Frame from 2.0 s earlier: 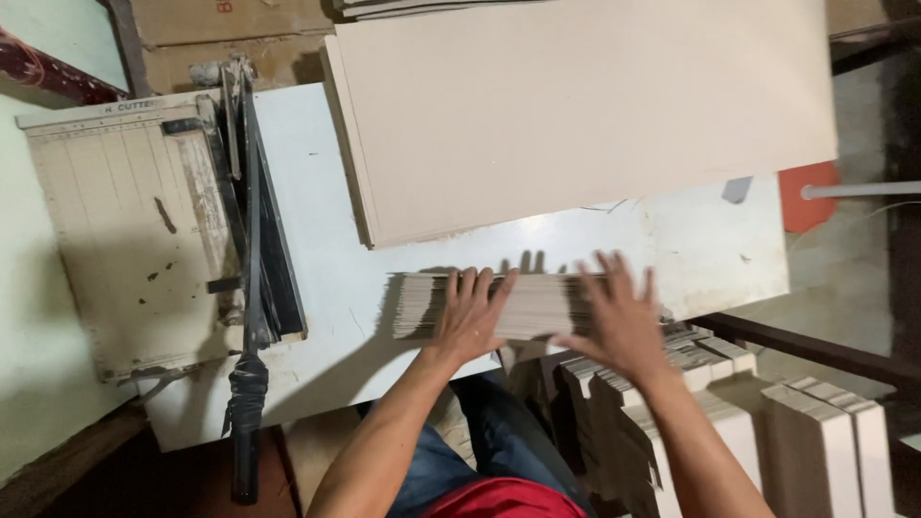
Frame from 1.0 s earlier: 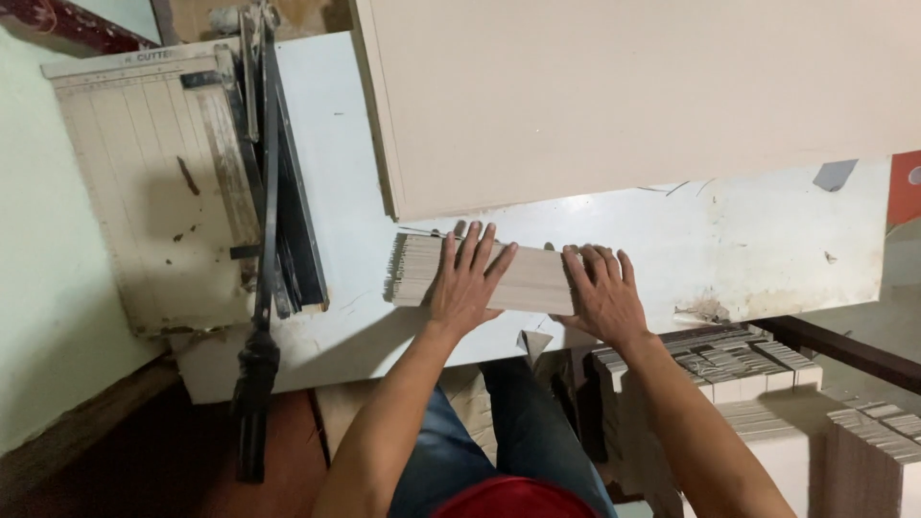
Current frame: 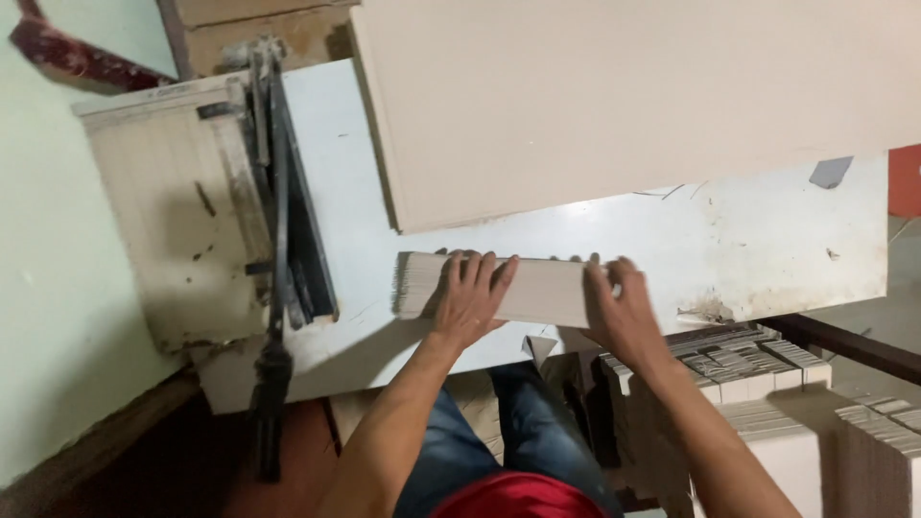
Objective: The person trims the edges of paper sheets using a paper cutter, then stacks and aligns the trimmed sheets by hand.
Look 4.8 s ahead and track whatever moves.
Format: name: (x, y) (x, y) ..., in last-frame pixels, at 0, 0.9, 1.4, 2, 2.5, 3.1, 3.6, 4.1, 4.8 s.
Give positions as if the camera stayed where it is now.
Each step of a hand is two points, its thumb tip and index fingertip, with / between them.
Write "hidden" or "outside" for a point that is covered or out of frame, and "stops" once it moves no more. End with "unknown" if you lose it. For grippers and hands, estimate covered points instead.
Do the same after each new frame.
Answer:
stack of narrow cardboard strips: (507, 289) (502, 350) (525, 335) (540, 339) (573, 317) (524, 288) (524, 288) (529, 290) (557, 317)
left hand: (502, 319)/(517, 259) (519, 360)/(509, 292) (531, 380)/(502, 278) (547, 374)/(529, 284) (556, 344)/(564, 269) (546, 336)/(557, 271) (520, 332)/(525, 274) (522, 319)/(534, 255) (546, 345)/(529, 264)
right hand: (593, 322)/(591, 267) (431, 427)/(457, 305) (434, 378)/(477, 257) (565, 464)/(689, 301) (591, 394)/(628, 290) (594, 330)/(594, 258) (590, 328)/(596, 258) (598, 323)/(596, 260) (567, 352)/(595, 286)

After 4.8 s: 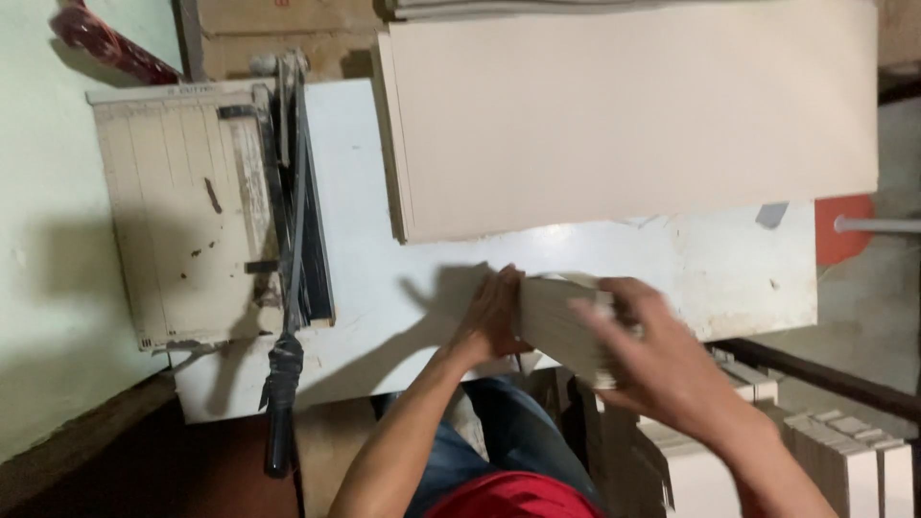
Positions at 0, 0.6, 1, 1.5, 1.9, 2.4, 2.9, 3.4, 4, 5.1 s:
stack of narrow cardboard strips: (554, 319) (508, 303) (521, 304) (627, 465) outside outside outside outside outside outside
left hand: (537, 351)/(524, 274) (478, 328)/(489, 272) (485, 329)/(500, 274) (606, 429)/(640, 432) outside outside/(694, 471) outside/(745, 465) (847, 508)/(779, 443) (865, 494)/(791, 428) outside/(864, 457)
right hand: (573, 341)/(592, 289) (573, 342)/(580, 278) (595, 349)/(598, 283) (733, 485)/(744, 429) outside outside outside outside outside outside

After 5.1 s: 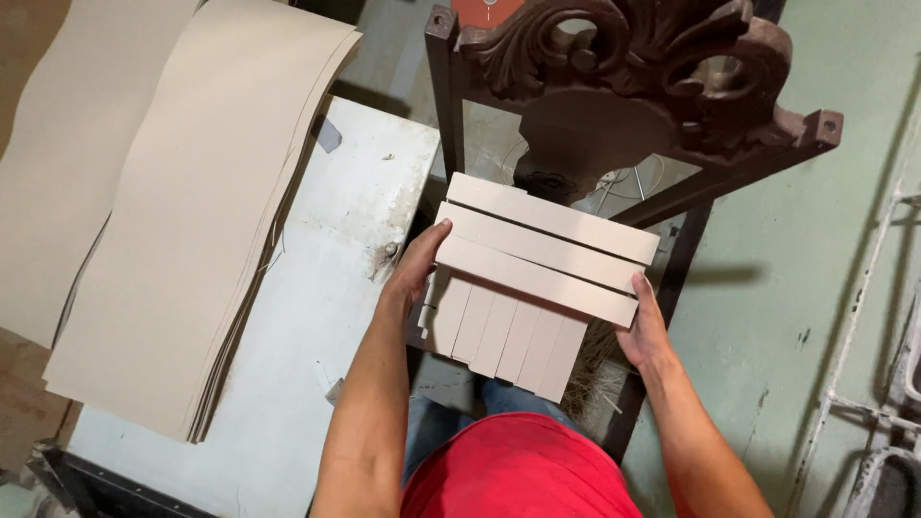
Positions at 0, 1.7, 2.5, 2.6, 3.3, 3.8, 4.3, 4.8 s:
stack of narrow cardboard strips: (537, 281) (521, 268) (521, 268) (521, 268) hidden hidden hidden hidden
left hand: (459, 207)/(443, 218) (369, 457)/(356, 446) outside outside outside (32, 479)/(39, 476) (61, 322)/(73, 335) outside/(11, 331)
right hand: (636, 269)/(624, 262) (594, 418)/(595, 411) (488, 433)/(490, 407) (495, 435)/(488, 405) (266, 388)/(255, 361) (156, 356)/(159, 316) (166, 356)/(158, 318) (170, 354)/(169, 318)

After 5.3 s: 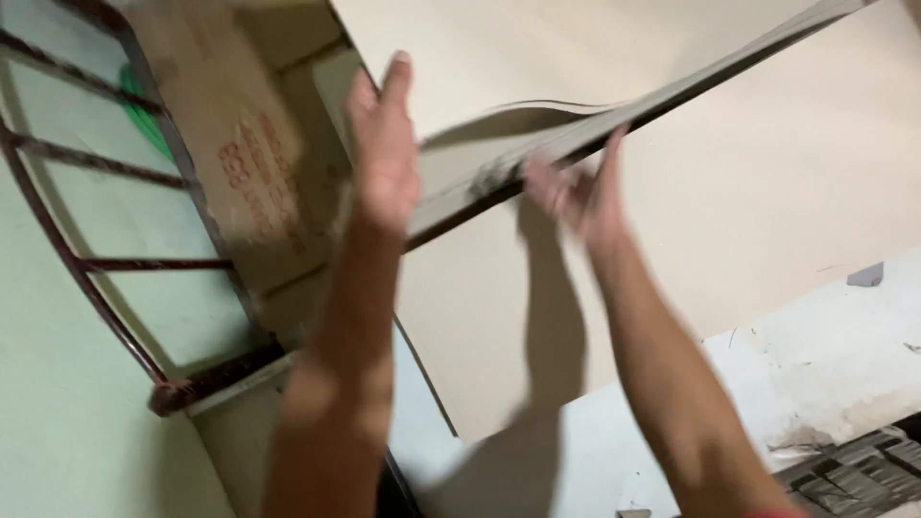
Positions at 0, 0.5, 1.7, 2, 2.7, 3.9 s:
bunch of large beige sheets: (619, 36) (719, 92) (661, 247) (648, 245) (667, 243) (704, 259)
left hand: (400, 54)/(380, 50) (499, 303)/(479, 316) (465, 398)/(446, 396) (463, 407)/(451, 408) (457, 245)/(436, 238) (409, 192)/(377, 197)
right hand: (621, 143)/(556, 152) outside (763, 280)/(746, 278) (767, 286)/(762, 310) (646, 392)/(617, 380) (539, 306)/(572, 276)

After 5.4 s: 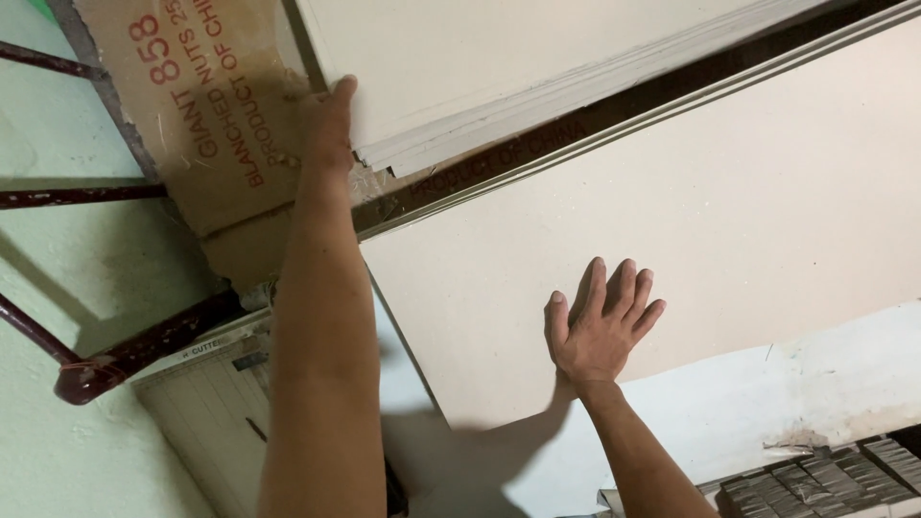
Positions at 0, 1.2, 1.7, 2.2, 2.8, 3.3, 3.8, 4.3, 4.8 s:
bunch of large beige sheets: (604, 29) hidden outside (814, 253) (730, 282) (773, 285) (715, 279) (696, 290) (703, 288)
left hand: (354, 80)/(343, 105) (491, 485)/(441, 379) (469, 457)/(440, 377) (463, 399)/(416, 375) (432, 316)/(395, 282) (450, 242)/(416, 214) (447, 313)/(389, 309) (451, 320)/(393, 309) (459, 312)/(407, 293)

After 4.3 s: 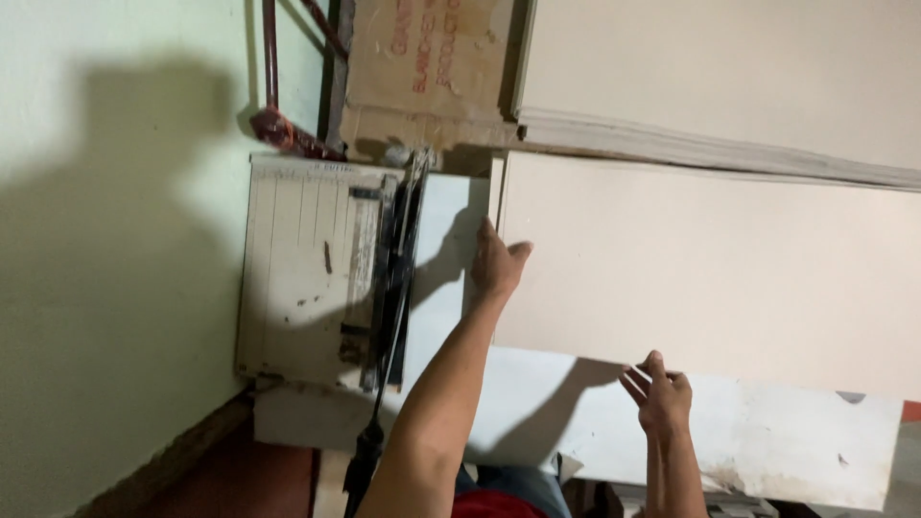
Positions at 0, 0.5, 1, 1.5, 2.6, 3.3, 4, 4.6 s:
bunch of large beige sheets: (734, 273) (738, 275) (750, 283) (774, 292) (705, 296) stops
single large beige sheet: hidden hidden hidden hidden (705, 296) (705, 296) (773, 301) (650, 361)
left hand: (529, 245)/(483, 221) (536, 243)/(495, 217) (522, 251)/(491, 231) (506, 254)/(486, 236) (289, 382)/(277, 380) (423, 357)/(426, 328) (509, 343)/(505, 339) (300, 371)/(300, 352)
right hand: (657, 353)/(645, 370) (643, 353)/(638, 362) (669, 355)/(674, 363) (703, 362)/(717, 378) (395, 364)/(418, 336) (549, 357)/(566, 353) (598, 358)/(593, 376) (513, 408)/(516, 416)

